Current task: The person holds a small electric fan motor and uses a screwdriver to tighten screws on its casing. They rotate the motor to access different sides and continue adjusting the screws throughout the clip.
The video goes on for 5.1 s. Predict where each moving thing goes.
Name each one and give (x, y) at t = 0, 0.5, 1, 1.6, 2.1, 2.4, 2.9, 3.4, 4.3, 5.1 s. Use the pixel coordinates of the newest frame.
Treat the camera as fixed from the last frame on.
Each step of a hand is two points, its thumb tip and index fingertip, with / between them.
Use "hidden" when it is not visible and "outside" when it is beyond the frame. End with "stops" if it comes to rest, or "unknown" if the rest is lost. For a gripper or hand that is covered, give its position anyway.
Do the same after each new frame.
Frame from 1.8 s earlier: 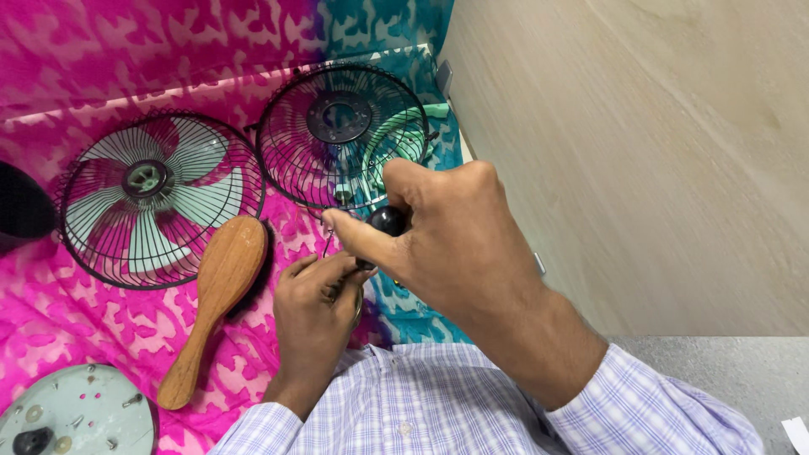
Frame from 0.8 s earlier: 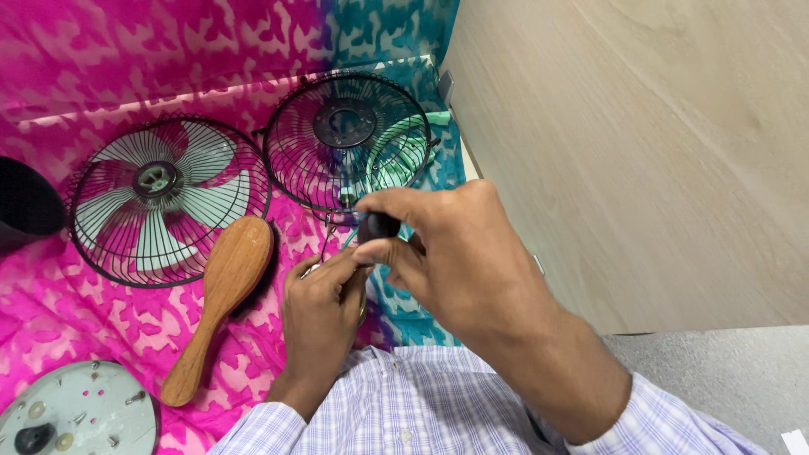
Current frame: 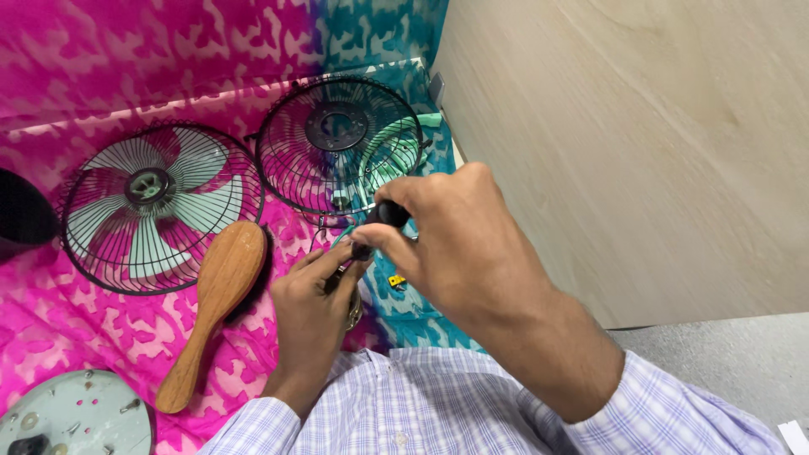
black-handled screwdriver: (373, 233) (364, 256) (360, 249) (351, 237) (342, 247) (335, 244) (326, 226) (329, 237) (328, 242) (327, 246)
left hand: (361, 264)/(356, 247) (346, 265)/(356, 248) (345, 269)/(352, 247) (348, 257)/(347, 254) (345, 258)/(343, 251) (345, 255)/(337, 242) (339, 258)/(337, 251) (340, 253)/(336, 251) (345, 248)/(333, 252) (333, 250)/(333, 248)
right hand: (356, 232)/(382, 220) (380, 269)/(369, 257) (346, 214)/(382, 222) (332, 200)/(378, 207) (334, 225)/(340, 185) (308, 209)/(351, 216) (314, 239)/(318, 194) (300, 215)/(329, 197) (310, 217)/(303, 180) (304, 219)/(308, 185)

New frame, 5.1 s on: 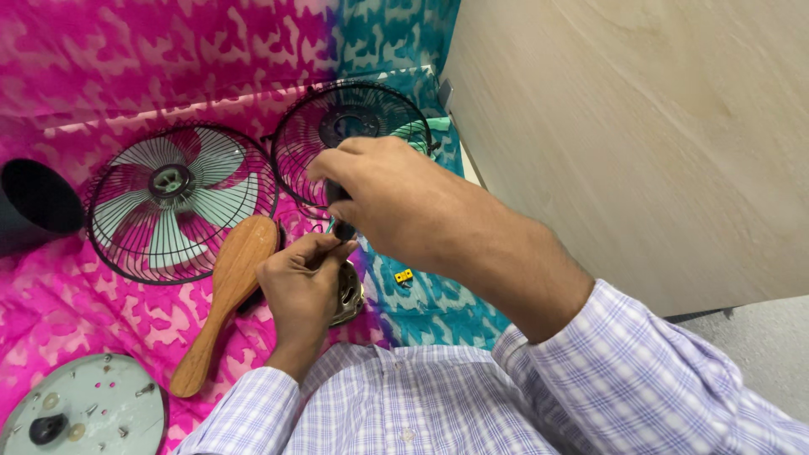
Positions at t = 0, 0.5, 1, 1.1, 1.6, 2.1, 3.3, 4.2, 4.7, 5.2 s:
black-handled screwdriver: (343, 225) (346, 207) (409, 231) (400, 242) (328, 226) stops
metal fan motor: (341, 293) (334, 291) (326, 287) (324, 288) (330, 285) (341, 283) (357, 295) (354, 276) (356, 289) (351, 292)
left hand: (344, 245)/(344, 243) (350, 251)/(327, 220) (359, 292)/(308, 249) (358, 291)/(308, 246) (324, 279)/(311, 242) (335, 289)/(323, 241) (358, 305)/(331, 238) (346, 284)/(320, 221) (356, 302)/(332, 238) (356, 307)/(337, 247)
right hand: (320, 206)/(323, 175) (327, 216)/(370, 208) (427, 229)/(435, 226) (419, 254)/(430, 240) (352, 245)/(353, 251) (361, 240)/(346, 247) (374, 234)/(361, 239) (374, 231)/(365, 231) (379, 251)/(373, 256) (381, 233)/(368, 254)

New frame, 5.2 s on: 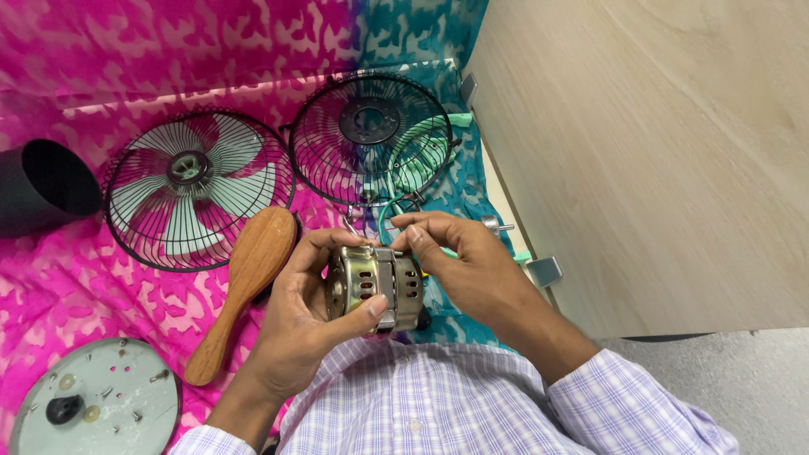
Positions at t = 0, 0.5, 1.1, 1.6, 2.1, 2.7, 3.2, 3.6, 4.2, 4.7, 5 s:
metal fan motor: (375, 289) (387, 276) (386, 276) (391, 285) (394, 283) (397, 290) (391, 280) (395, 286) (395, 286) (396, 291) (391, 284)
left hand: (381, 305)/(362, 242) (381, 297)/(362, 228) (379, 293)/(361, 227) (389, 301)/(371, 237) (388, 298)/(373, 235) (398, 303)/(382, 241) (388, 290)/(371, 232) (394, 297)/(379, 238) (391, 299)/(374, 235) (397, 304)/(380, 239) (385, 295)/(369, 232)
right hand: (408, 230)/(392, 251) (408, 236)/(392, 217) (406, 227)/(372, 241) (404, 227)/(382, 257) (428, 223)/(386, 233) (411, 225)/(381, 245) (411, 227)/(381, 248) (409, 229)/(386, 257) (421, 234)/(385, 245) (415, 230)/(385, 253) (412, 236)/(386, 239)

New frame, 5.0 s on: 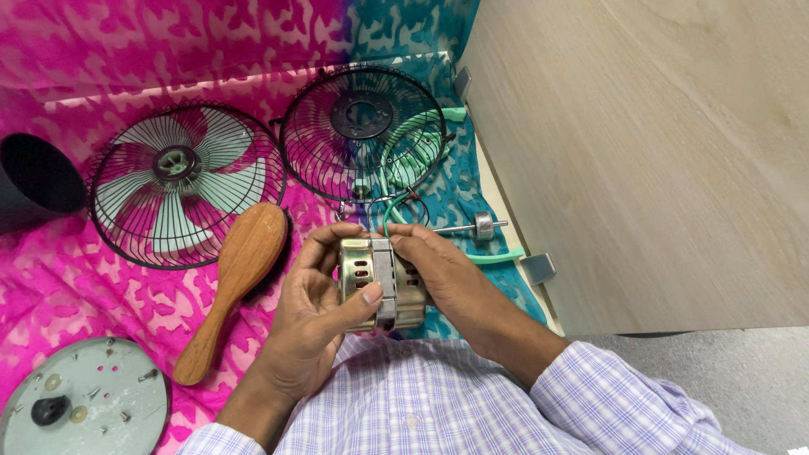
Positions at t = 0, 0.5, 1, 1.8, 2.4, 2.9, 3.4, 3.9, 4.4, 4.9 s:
metal fan motor: (382, 283) (385, 287) (389, 292) (387, 290) (381, 284) (389, 288) (404, 293) (390, 276) (394, 285) (358, 280)
left hand: (375, 295)/(360, 231) (379, 297)/(363, 231) (385, 303)/(368, 234) (382, 301)/(365, 234) (375, 291)/(364, 235) (385, 300)/(370, 242) (401, 311)/(386, 248) (380, 290)/(362, 228) (387, 301)/(369, 239) (382, 291)/(355, 242)
right hand: (403, 235)/(378, 237) (415, 230)/(379, 242) (414, 226)/(379, 249) (411, 232)/(378, 248) (399, 233)/(372, 252) (397, 229)/(377, 256) (423, 223)/(387, 254) (409, 240)/(412, 244) (405, 237)/(407, 252) (429, 233)/(414, 248)

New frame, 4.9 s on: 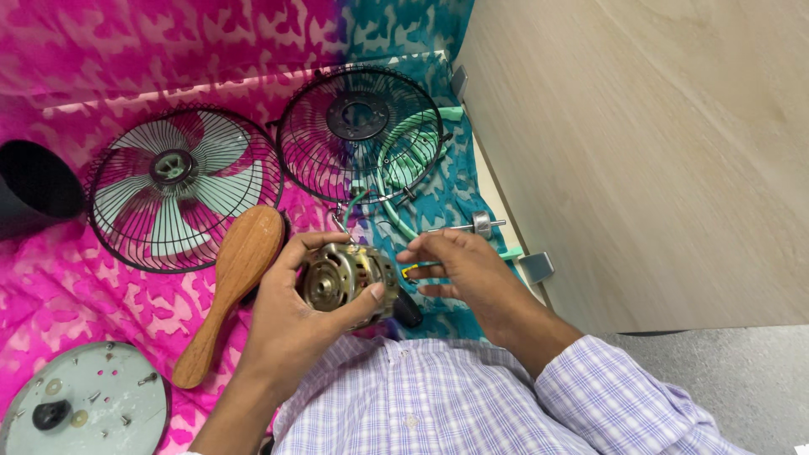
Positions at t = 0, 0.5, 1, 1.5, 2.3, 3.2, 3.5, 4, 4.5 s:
metal fan motor: (348, 283) (294, 286) (290, 283) (288, 282) (286, 295) (286, 295) (286, 295) (291, 291) (297, 287)
long thin casing screw: hidden hidden hidden hidden (455, 235) (423, 263) (402, 261) (330, 294) (329, 292)
left hand: (378, 293)/(351, 244) (328, 278)/(278, 258) (324, 277)/(271, 262) (321, 282)/(267, 254) (362, 274)/(364, 272) (407, 270)/(398, 264) (326, 249)/(324, 238) (294, 267)/(291, 259) (302, 267)/(298, 257)
right hand: (425, 233)/(411, 249) (395, 291)/(406, 276) (392, 296)/(404, 256) (469, 240)/(464, 234) (463, 238)/(468, 234) (433, 246)/(411, 256) (410, 249)/(411, 269) (337, 293)/(341, 284) (335, 292)/(340, 284)

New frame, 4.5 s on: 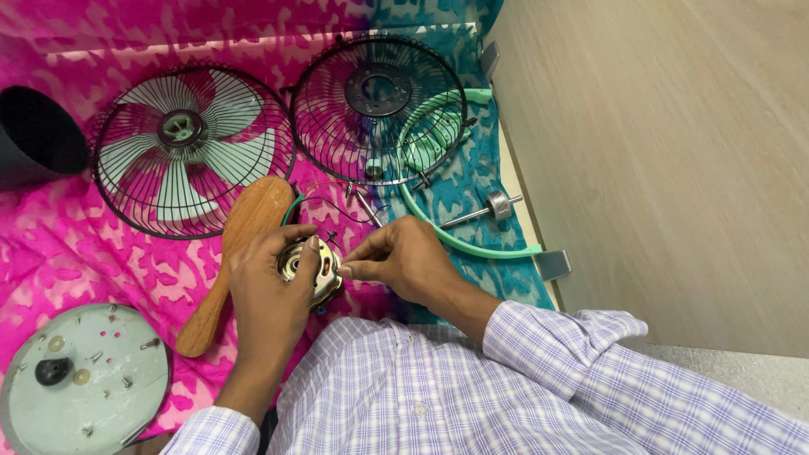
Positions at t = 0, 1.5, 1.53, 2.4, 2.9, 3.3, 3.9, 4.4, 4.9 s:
metal fan motor: (310, 269) (334, 271) (334, 270) (333, 265) (334, 271) (331, 275) (327, 276) (327, 269) (319, 265)
long thin casing screw: (339, 272) (354, 250) (354, 250) (354, 250) (355, 245) (348, 248) (347, 244) (344, 239) hidden
left hand: (313, 245)/(310, 234) (352, 267)/(296, 239) (351, 268)/(297, 238) (340, 255)/(313, 245) (348, 257)/(314, 238) (350, 261)/(316, 239) (347, 261)/(325, 250) (348, 253)/(324, 254) (342, 248)/(317, 253)
right hand: (346, 273)/(351, 265) (375, 247)/(381, 244) (375, 246)/(380, 242) (372, 253)/(380, 243) (369, 244)/(376, 232) (360, 248)/(363, 231) (361, 248)/(363, 239) (349, 238)/(360, 238) (350, 241)/(351, 238)

